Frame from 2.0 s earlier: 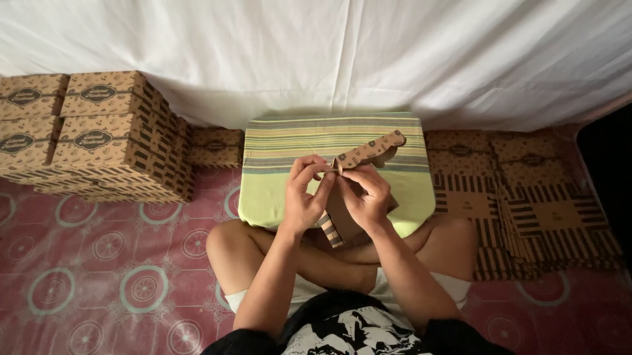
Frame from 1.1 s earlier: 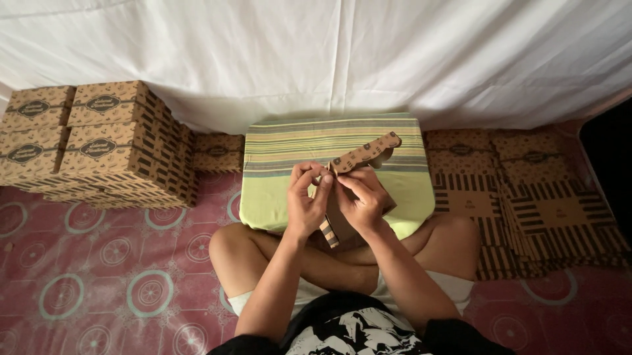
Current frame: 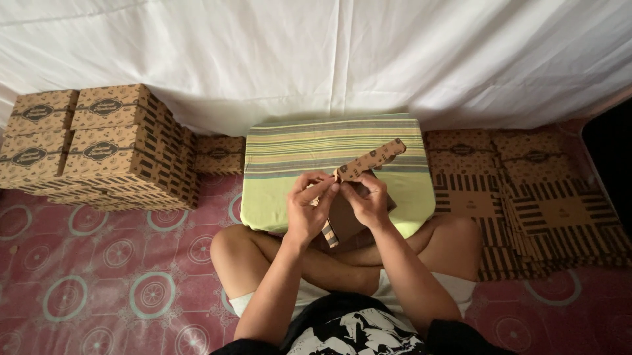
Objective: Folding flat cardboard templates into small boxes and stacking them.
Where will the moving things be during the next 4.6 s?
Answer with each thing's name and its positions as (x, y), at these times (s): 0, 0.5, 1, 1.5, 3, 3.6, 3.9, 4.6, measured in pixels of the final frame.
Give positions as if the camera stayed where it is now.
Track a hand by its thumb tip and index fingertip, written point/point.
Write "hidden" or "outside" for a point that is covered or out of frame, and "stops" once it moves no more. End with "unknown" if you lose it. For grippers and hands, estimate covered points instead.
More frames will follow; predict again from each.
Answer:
folded printed cardboard box: (357, 192) (359, 190) (356, 190) (356, 191) (334, 169) stops
left hand: (337, 186)/(337, 180) (339, 182)/(329, 169) (333, 184)/(330, 173) (333, 190)/(328, 179) (300, 165)/(301, 159) (306, 152)/(292, 139) (288, 139)/(288, 128) (284, 142)/(296, 137)
right hand: (337, 184)/(341, 187) (342, 177)/(338, 179) (329, 185)/(336, 181) (324, 180)/(331, 183) (362, 156)/(364, 139) (371, 141)/(367, 136) (364, 128)/(370, 141) (379, 135)/(368, 135)

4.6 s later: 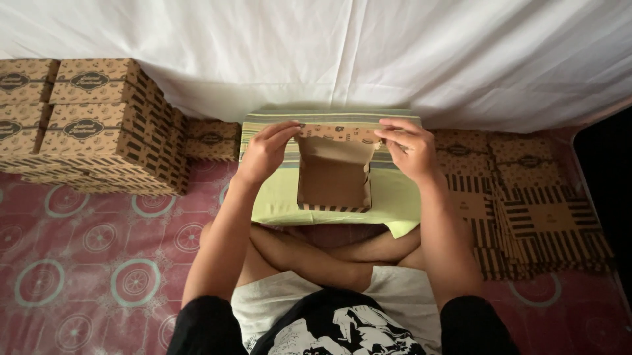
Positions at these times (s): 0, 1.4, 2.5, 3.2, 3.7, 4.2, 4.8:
folded printed cardboard box: (335, 166) (336, 168) (337, 190) (333, 189) stops
left hand: (288, 133)/(301, 130) (296, 159)/(297, 146) (312, 222)/(299, 197) (303, 208)/(291, 205) (305, 211)/(298, 204) (303, 214)/(303, 210) (312, 210)/(311, 208)
right hand: (385, 133)/(375, 133) (380, 157)/(380, 152) (373, 208)/(378, 200) (364, 210)/(365, 194) (360, 210)/(364, 196) (360, 211)/(361, 204) (361, 209)/(363, 202)

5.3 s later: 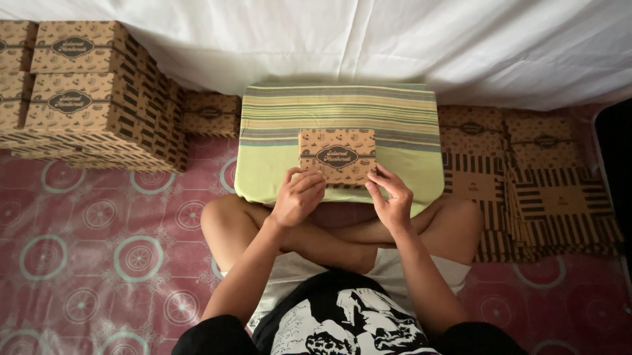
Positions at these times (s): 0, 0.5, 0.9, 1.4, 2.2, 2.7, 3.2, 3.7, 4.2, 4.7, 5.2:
left hand: (326, 185)/(326, 184) (338, 185)/(338, 184) (345, 185)/(345, 183) (352, 185)/(354, 184) (365, 183)/(366, 183) (376, 188)/(377, 185) (311, 161)/(325, 161) (299, 135)/(288, 107) (307, 132)/(299, 96) (318, 135)/(315, 105) (325, 135)/(325, 105)
right hand: (366, 183)/(368, 176) (366, 183)/(369, 175) (366, 184)/(369, 175) (366, 183)/(369, 172) (361, 193)/(377, 170) (361, 198)/(374, 175) (365, 198)/(377, 172) (369, 185)/(375, 177) stops

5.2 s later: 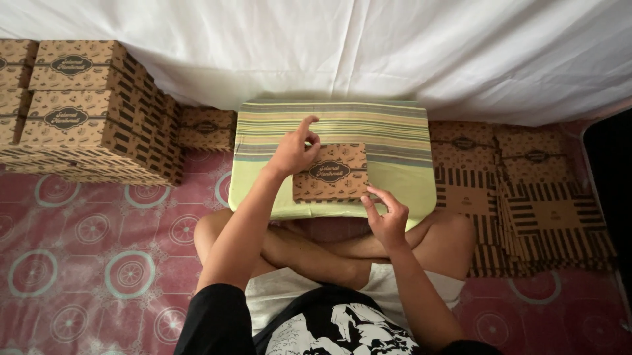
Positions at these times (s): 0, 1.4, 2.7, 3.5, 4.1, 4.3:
left hand: (318, 149)/(318, 120) (342, 144)/(340, 118) (372, 146)/(358, 111) (311, 152)/(302, 147) (330, 194)/(325, 185) (328, 196)/(325, 187)
right hand: (361, 196)/(366, 189) (361, 195)/(366, 185) (360, 194)/(365, 184) (333, 176)/(353, 156) (335, 184)/(361, 152) (332, 197)/(362, 156)

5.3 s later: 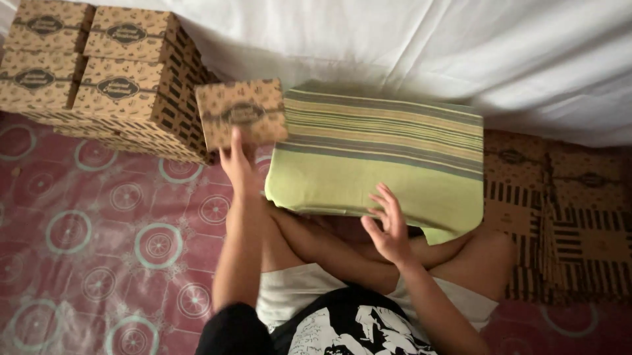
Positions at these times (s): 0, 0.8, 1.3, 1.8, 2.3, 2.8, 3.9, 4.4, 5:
folded printed cardboard box: (242, 114) (241, 108) (242, 96) (256, 91) stops
flat cardboard box template: (597, 217) (597, 217) (597, 217) (597, 217) (597, 217) (597, 217) (597, 217) (597, 217) (605, 163)
flat cardboard box template: (513, 195) (513, 195) (513, 195) (513, 195) (513, 195) (513, 195) (560, 196) (571, 188) outside
left hand: (236, 129)/(226, 139) (239, 124)/(243, 132) (241, 117)/(252, 121) (251, 115)/(263, 126) (251, 183)/(240, 181) (249, 181)/(244, 179) (254, 188)/(250, 182) (299, 211)/(295, 200) (306, 231)/(296, 218)
right hand: (361, 219)/(379, 188) (372, 229)/(382, 208) (378, 231)/(388, 209) (526, 251)/(543, 253) (493, 260)/(521, 264) (512, 239)/(519, 236) (566, 252)/(572, 241) (566, 218)/(551, 211) outside

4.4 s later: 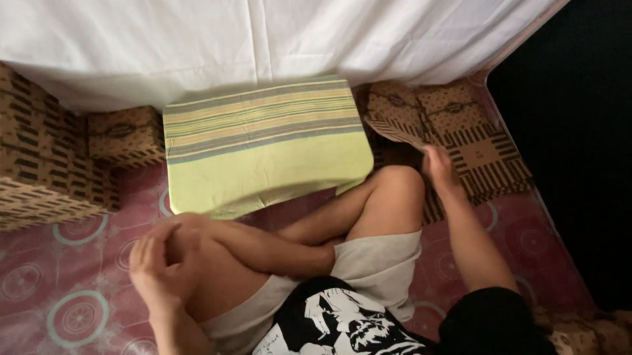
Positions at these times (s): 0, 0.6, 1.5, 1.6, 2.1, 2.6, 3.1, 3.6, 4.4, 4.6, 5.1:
flat cardboard box template: (470, 135) (439, 97) (472, 136) (472, 136) (456, 149) (393, 75) (248, 150) (253, 149) (264, 127) stops
flat cardboard box template: (405, 120) (399, 138) stops
left hand: (189, 235)/(178, 226) (210, 253)/(194, 244) (260, 262)/(255, 243) (261, 266)/(254, 248) (257, 262)/(250, 242) (248, 243)/(227, 220) (237, 238)/(235, 210) (237, 228)/(241, 206) (232, 174)/(197, 159) (282, 180)/(256, 157) (318, 191)/(307, 157)
right hand: (433, 149)/(423, 148) (469, 104)/(471, 86) (457, 173)/(476, 185) (460, 196)/(460, 204) (461, 158)/(459, 157) (359, 169)/(353, 158) (290, 220)/(276, 186) (312, 148)/(321, 132) (310, 156)/(323, 125) (310, 156)/(323, 123) (321, 143)/(324, 129)

